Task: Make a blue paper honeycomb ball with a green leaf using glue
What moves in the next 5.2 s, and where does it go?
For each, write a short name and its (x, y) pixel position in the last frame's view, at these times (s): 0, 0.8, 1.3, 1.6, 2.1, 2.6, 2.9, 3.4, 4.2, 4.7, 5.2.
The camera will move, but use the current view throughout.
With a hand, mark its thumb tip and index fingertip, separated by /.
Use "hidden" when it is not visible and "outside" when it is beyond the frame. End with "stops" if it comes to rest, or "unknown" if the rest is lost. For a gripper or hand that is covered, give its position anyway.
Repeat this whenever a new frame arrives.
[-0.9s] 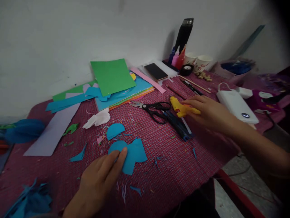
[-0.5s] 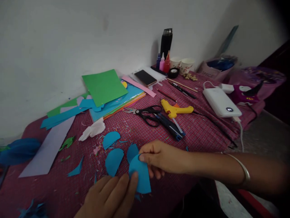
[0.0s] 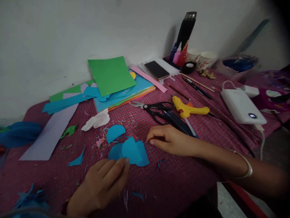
folded blue paper semicircle: (131, 151) (138, 154) stops
left hand: (122, 170)/(129, 165) (124, 171)/(134, 168) (125, 169)/(136, 168) (125, 171)/(136, 168) (125, 170)/(136, 169) (128, 168)/(137, 167) (130, 167)/(137, 166) (131, 167)/(138, 165) (129, 171)/(138, 168) (129, 170)/(138, 168) unknown
right hand: (151, 141)/(149, 145) (156, 155)/(152, 159) (156, 155)/(149, 158) (157, 155)/(150, 158) (157, 156)/(150, 158) (156, 155)/(149, 158) (156, 155)/(150, 158) (156, 156)/(150, 159) (156, 155)/(148, 158) (155, 154)/(148, 155) (153, 156)/(142, 155)

